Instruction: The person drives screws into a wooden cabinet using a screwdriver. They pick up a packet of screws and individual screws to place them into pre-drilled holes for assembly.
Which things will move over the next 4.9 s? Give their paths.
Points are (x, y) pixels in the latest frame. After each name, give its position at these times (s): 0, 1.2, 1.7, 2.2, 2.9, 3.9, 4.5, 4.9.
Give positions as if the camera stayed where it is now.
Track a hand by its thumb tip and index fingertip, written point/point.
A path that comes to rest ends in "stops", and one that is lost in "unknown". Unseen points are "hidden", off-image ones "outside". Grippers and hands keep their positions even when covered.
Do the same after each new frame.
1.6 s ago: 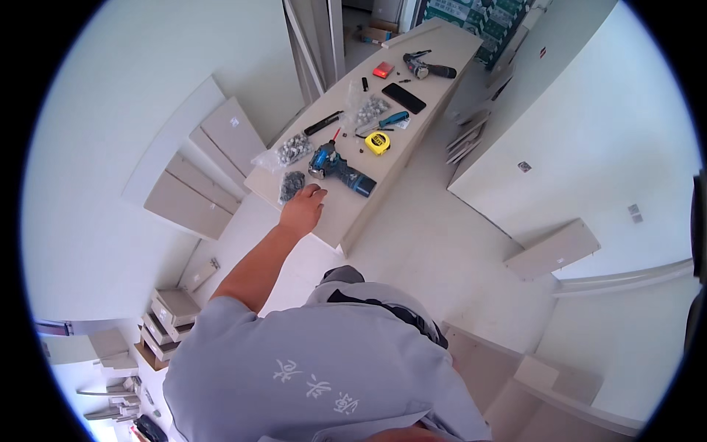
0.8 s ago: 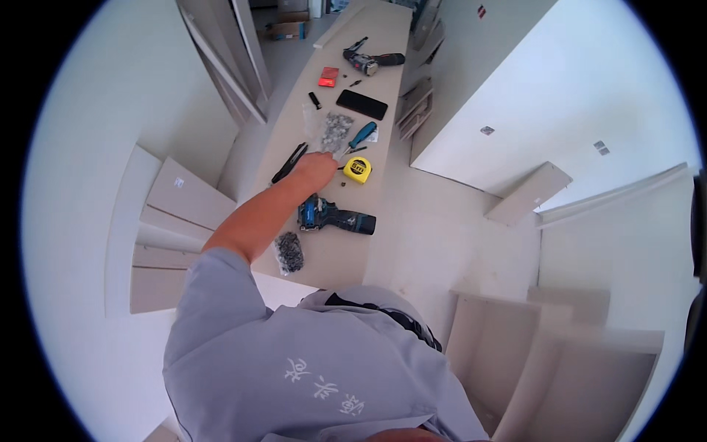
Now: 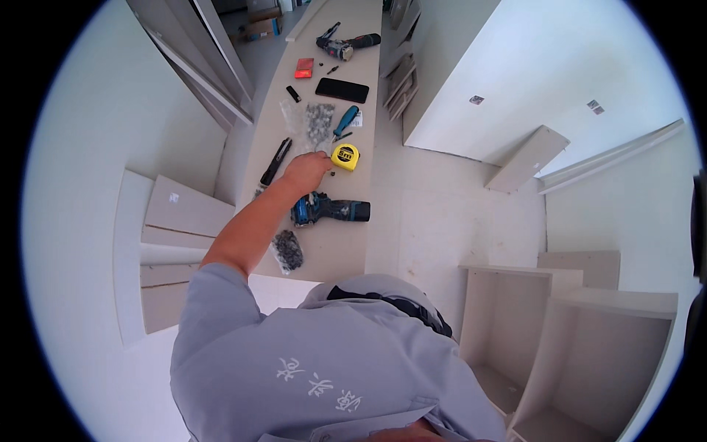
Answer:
clear packet of dark cam screws: (287, 250) (287, 250) (287, 250) (287, 250) (287, 250) (315, 260) (485, 357) (507, 407)
left hand: (317, 170)/(324, 168) (321, 172)/(322, 168) (311, 68)/(305, 68) (314, 67)/(309, 68) (198, 227)/(203, 224) (318, 264)/(311, 265) (461, 335)/(457, 327) (500, 397)/(499, 394)
right hand: (436, 333)/(438, 332) (478, 288)/(477, 287) (487, 251)/(484, 250) (485, 208)/(484, 211) (481, 200)/(480, 199) (446, 292)/(445, 287) (486, 344)/(475, 329) (515, 391)/(505, 382)

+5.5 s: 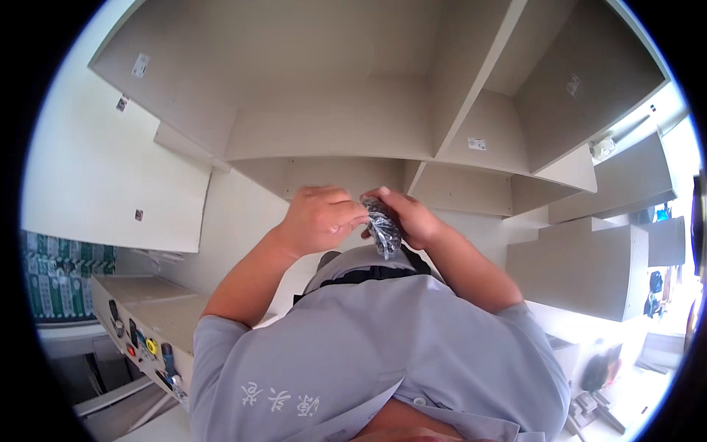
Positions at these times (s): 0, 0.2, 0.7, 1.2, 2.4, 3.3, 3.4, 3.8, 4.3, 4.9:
clear packet of dark cam screws: (382, 229) (382, 203) (317, 188) (310, 111) (345, 116) (360, 107) stops
handful of dark cam screws: hidden hidden hidden hidden hidden (300, 110) (298, 112) (271, 151) hidden hidden
left hand: (364, 219)/(361, 215) (366, 198)/(361, 197) (324, 182)/(313, 186) (303, 88)/(309, 101) (339, 107)/(346, 108) (298, 99)/(304, 100) (295, 99)/(301, 100) (265, 132)/(272, 146) (229, 283)/(239, 291) (151, 332)/(154, 330)
right hand: (382, 191)/(365, 200) (373, 214)/(368, 192) (329, 180)/(326, 180) (334, 109)/(331, 105) (349, 111)/(353, 114) (396, 170)/(399, 160) (397, 177)/(399, 169) (400, 225)/(401, 219) (383, 234)/(383, 229) (331, 261)/(333, 257)

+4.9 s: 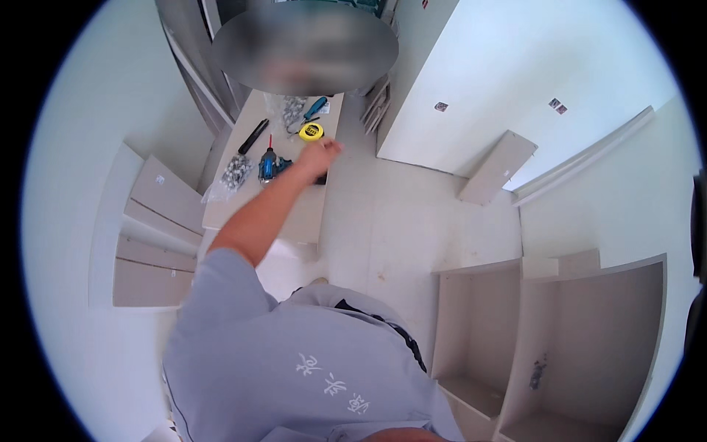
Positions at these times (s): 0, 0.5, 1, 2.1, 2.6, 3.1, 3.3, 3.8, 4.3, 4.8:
teal-handled screwdriver: (309, 114) (317, 107) (338, 78) (505, 376) (525, 370) (614, 347) (678, 322) (696, 258) (693, 252) (692, 248)
handful of dark cam screws: hidden hidden hidden (503, 318) (526, 326) hidden hidden hidden hidden hidden
dark round cam screw: hidden hidden hidden hidden hidden (560, 298) (643, 267) (661, 265) stops
left hand: (339, 146)/(337, 147) (310, 117)/(307, 111) (335, 85)/(325, 84) (515, 316)/(510, 323) (535, 332)/(531, 332) (595, 312)/(602, 303) (659, 280)/(666, 268) (672, 269)/(668, 263) (675, 267)/(668, 265) (675, 264)/(670, 263)
right hand: (416, 360)/(417, 358) (395, 380)/(395, 378) (381, 392)/(383, 387) (491, 391)/(495, 388) (511, 387)/(518, 385) (601, 374)/(617, 377) unknown

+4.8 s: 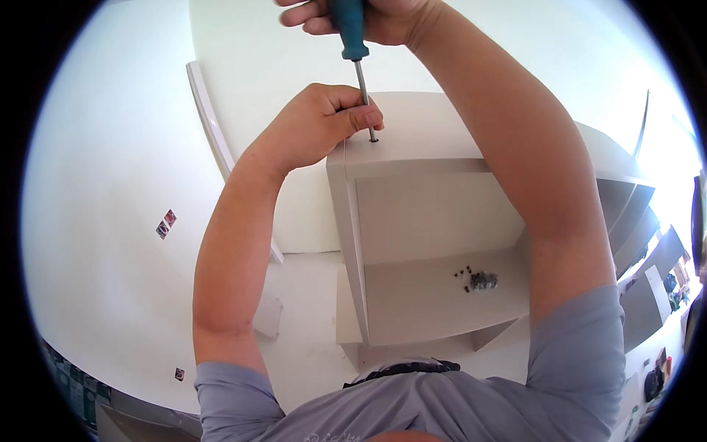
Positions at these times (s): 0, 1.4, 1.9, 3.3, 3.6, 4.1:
teal-handled screwdriver: (355, 50) (358, 76) (371, 66) (369, 14) (354, 1) (374, 41)
dark round cam screw: (374, 140) (369, 138) (378, 139) (390, 142) stops
dark round cam screw: hidden hidden hidden (320, 126) (313, 80) hidden
left hand: (378, 111)/(372, 127) (322, 273)/(326, 275) (320, 271)/(324, 271) (315, 115)/(329, 124) (318, 74)/(331, 85) (371, 89)/(364, 94)
right hand: outside outside outside outside outside (365, 16)/outside

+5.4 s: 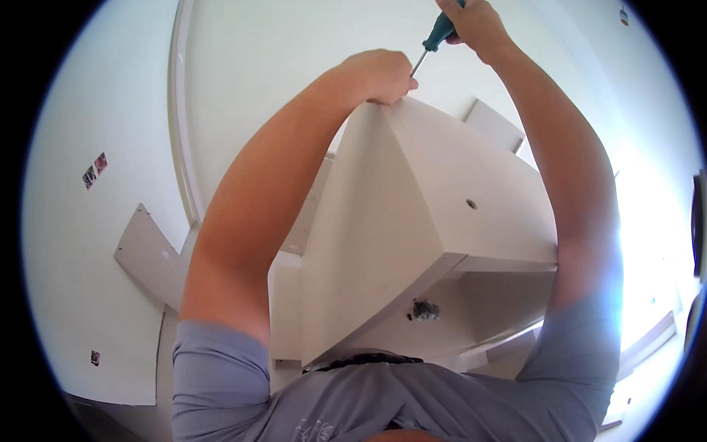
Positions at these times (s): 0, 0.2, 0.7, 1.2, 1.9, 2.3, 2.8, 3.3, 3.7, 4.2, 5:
teal-handled screwdriver: (432, 43) (432, 42) (440, 45) (418, 64) (568, 348) (470, 372) (483, 382) (508, 349) (506, 341) (482, 330) (483, 330)
handful of dark cam screws: hidden hidden hidden hidden (269, 410) (416, 397) hidden hidden hidden hidden (468, 379)
dark round cam screw: hidden hidden hidden hidden hidden hidden (457, 389) (478, 358) (480, 346) (468, 333) (472, 331)
left hand: (414, 84)/(393, 92) (413, 84)/(397, 92) (416, 86)/(400, 89) (392, 68)/(389, 73) (255, 399)/(265, 402) (419, 389)/(419, 387) (456, 383)/(456, 382) (478, 357)/(477, 357) (480, 343)/(479, 345) (464, 338)/(466, 336) (466, 369)/(465, 370)
right hand: (432, 0)/(437, 9) outside outside outside (598, 344)/(591, 341) (493, 358)/(485, 362) (504, 368)/(497, 372) (520, 341)/(516, 343) (513, 348)/(514, 338) (490, 330)/(487, 325) (489, 331)/(485, 326)

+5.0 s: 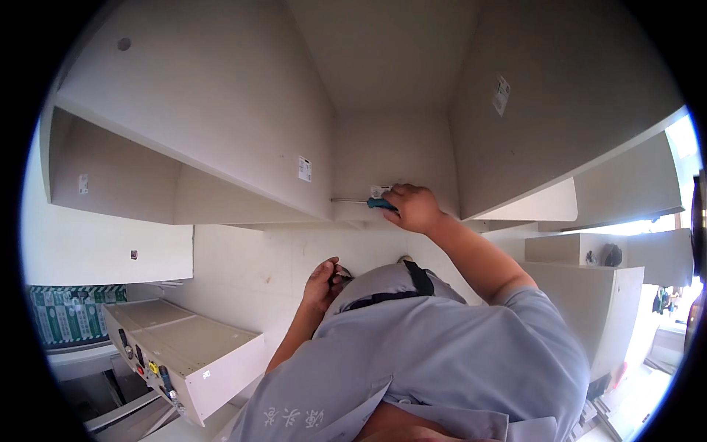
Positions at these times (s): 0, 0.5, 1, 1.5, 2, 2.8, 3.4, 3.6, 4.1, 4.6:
teal-handled screwdriver: (372, 202) (381, 212) (398, 246) (377, 199) outside outside outside (385, 120) (400, 249) (408, 245)
handful of dark cam screws: (333, 277) (334, 256) (325, 248) (311, 234) (319, 281) (327, 273) (333, 280) (324, 273) hidden hidden
dark round cam screw: hidden hidden (348, 244) (297, 201) (143, 32) (132, 37) (133, 35) hidden hidden hidden
left hand: (329, 261)/(336, 261) (332, 238)/(339, 236) (344, 241)/(347, 239) (296, 230)/(311, 216) (312, 269)/(317, 266) (320, 256)/(327, 255) (332, 264)/(334, 265) (322, 256)/(323, 257) (334, 254)/(327, 244) (348, 248)/(344, 238)
right hand: (381, 207)/(390, 197) (389, 220)/(394, 211) (408, 254)/(412, 244) (405, 213)/(408, 187) (381, 26)/outside outside outside (401, 149)/(415, 121) (411, 258)/(415, 245) (419, 255)/(424, 241)

